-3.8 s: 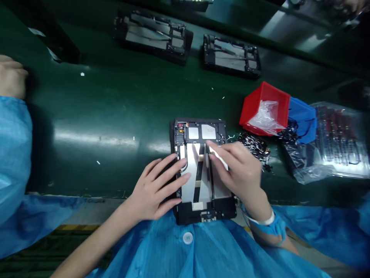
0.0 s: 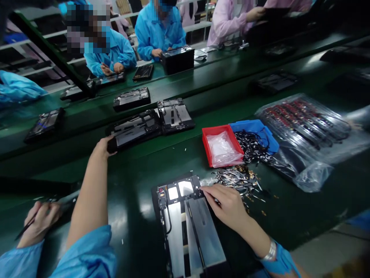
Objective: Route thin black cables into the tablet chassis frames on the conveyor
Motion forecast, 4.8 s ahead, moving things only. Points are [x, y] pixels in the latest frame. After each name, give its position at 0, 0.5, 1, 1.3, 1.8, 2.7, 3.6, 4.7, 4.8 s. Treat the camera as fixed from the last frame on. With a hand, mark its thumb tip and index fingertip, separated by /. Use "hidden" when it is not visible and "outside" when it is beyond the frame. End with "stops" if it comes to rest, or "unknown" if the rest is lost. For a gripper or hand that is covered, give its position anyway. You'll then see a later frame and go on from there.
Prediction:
black tablet chassis with silver panel: [175, 115] [175, 115] [175, 115] [175, 115] [175, 115] [157, 133] [158, 160] stops
stack of black tablet chassis: [135, 129] [126, 142] [112, 255] stops
black tablet chassis with silver panel: [188, 225] [188, 225] [188, 225] [188, 225] [191, 228] [191, 230] [195, 239] [205, 237] [206, 238]
thin black pry stick: [214, 199] [215, 202] [217, 204] [215, 219] [212, 220] hidden hidden hidden hidden
left hand: [112, 131]/[112, 132] [89, 163]/[96, 157] outside outside [178, 267]/[163, 242] [179, 276]/[172, 248] [187, 273]/[167, 246] [190, 264]/[186, 243] [191, 264]/[187, 242]
right hand: [207, 190]/[200, 190] [209, 194]/[202, 195] [209, 197]/[201, 197] [209, 215]/[202, 210] [209, 221]/[204, 201] [170, 145]/[165, 137] [228, 252]/[220, 231] [238, 196]/[231, 189] [244, 195]/[235, 189]

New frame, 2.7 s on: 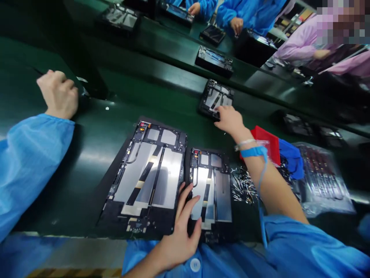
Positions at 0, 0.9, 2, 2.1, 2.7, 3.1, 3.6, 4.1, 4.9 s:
black tablet chassis with silver panel: [217, 99] [163, 88] stops
black tablet chassis with silver panel: [209, 193] [207, 200] [218, 202] [218, 204] [222, 207] stops
bunch of thin black cables: hidden hidden hidden hidden [290, 171] [296, 167] [281, 164] [284, 160] [298, 159]
left hand: [194, 217]/[200, 196] [208, 218]/[200, 193] [208, 214]/[214, 198] [209, 214]/[214, 198] [215, 211]/[216, 193] [235, 210]/[245, 197] [231, 212]/[240, 201] [211, 209]/[211, 196] [222, 204]/[231, 196]
right hand: [217, 119]/[217, 108] [237, 220]/[231, 205] [259, 190]/[253, 183] [266, 191]/[259, 185] [308, 173]/[300, 169] [319, 167]/[306, 165] [292, 166]/[289, 164] [298, 160]/[291, 157] [323, 156]/[319, 154]

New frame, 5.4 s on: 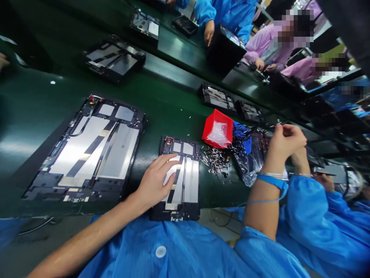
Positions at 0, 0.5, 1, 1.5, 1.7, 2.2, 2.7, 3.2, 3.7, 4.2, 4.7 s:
bunch of thin black cables: [254, 131] [256, 130] [298, 132] [240, 153] [182, 161] [180, 166] [178, 163] [184, 165] stops
thin black cable: hidden hidden hidden hidden hidden hidden hidden [213, 148] [205, 148] [198, 140] [198, 146]
left hand: [171, 172]/[180, 165] [171, 171]/[179, 164] [170, 168]/[177, 162] [167, 163]/[169, 148] [168, 163]/[171, 149] [174, 169]/[183, 156] [195, 149]/[205, 143] [208, 141]/[208, 148] [206, 150]/[204, 151] [199, 142]/[200, 139] [196, 148]/[201, 130]
right hand: [277, 127]/[274, 125] [290, 122]/[286, 124] [358, 107]/[342, 119] [294, 138]/[290, 142] [201, 154]/[198, 152] [207, 159]/[206, 162] [218, 156]/[216, 157] [218, 150]/[216, 154] [210, 143]/[210, 144] [231, 133]/[225, 127] [202, 143]/[197, 141]

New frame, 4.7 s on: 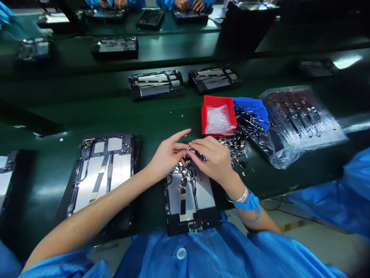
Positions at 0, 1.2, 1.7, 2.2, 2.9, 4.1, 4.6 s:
black tablet chassis with silver panel: [156, 84] [156, 84] [143, 78] [156, 125] [174, 194] [184, 183] [184, 183]
thin black cable: [191, 151] [206, 142] [215, 137] [214, 136] [229, 137] [157, 180] [158, 180]
left hand: [189, 154]/[191, 131] [128, 178]/[137, 158] [112, 100]/[106, 86] unknown
right hand: [191, 148]/[188, 147] [207, 137]/[200, 139] [215, 137]/[206, 136] [219, 137]/[209, 132] [229, 132]/[234, 131] [159, 178]/[159, 174] [160, 177]/[160, 175]

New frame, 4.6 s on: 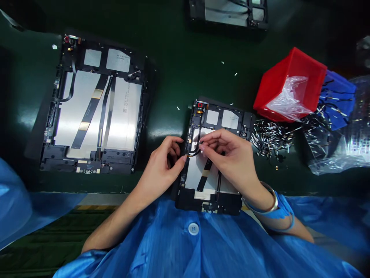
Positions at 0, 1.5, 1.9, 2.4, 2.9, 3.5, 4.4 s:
thin black cable: [195, 148] [199, 137] [200, 137] [201, 146] [200, 138] [198, 136] [198, 145]
left hand: [185, 156]/[184, 144] [196, 176]/[203, 157] [195, 176]/[203, 155] [191, 178]/[194, 151] [198, 165]/[200, 145] [197, 162]/[199, 140] [189, 191]/[179, 161]
right hand: [199, 145]/[199, 143] [213, 138]/[207, 134] [218, 139]/[207, 130] [245, 158]/[249, 140] [207, 139]/[201, 143] [206, 130]/[204, 133] [238, 169]/[240, 150]

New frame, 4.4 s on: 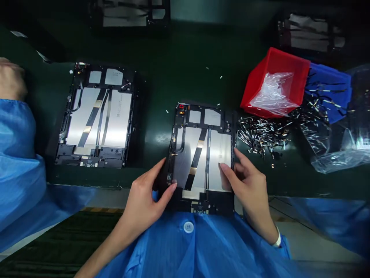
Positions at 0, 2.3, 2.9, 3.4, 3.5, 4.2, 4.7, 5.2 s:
black tablet chassis with silver panel: [202, 158] outside stops
black tablet chassis with silver panel: [130, 13] hidden [202, 157] [211, 164] stops
thin black cable: hidden [224, 117] [266, 146] [224, 159] [225, 155] [224, 135] [219, 134] [216, 133]
right hand: [221, 164]/[228, 148] [228, 124]/[227, 127] [273, 146]/[269, 147] [235, 153]/[235, 159] [232, 151]/[233, 159] [231, 133]/[223, 135] [247, 122]/[235, 124] [223, 130]/[216, 134]

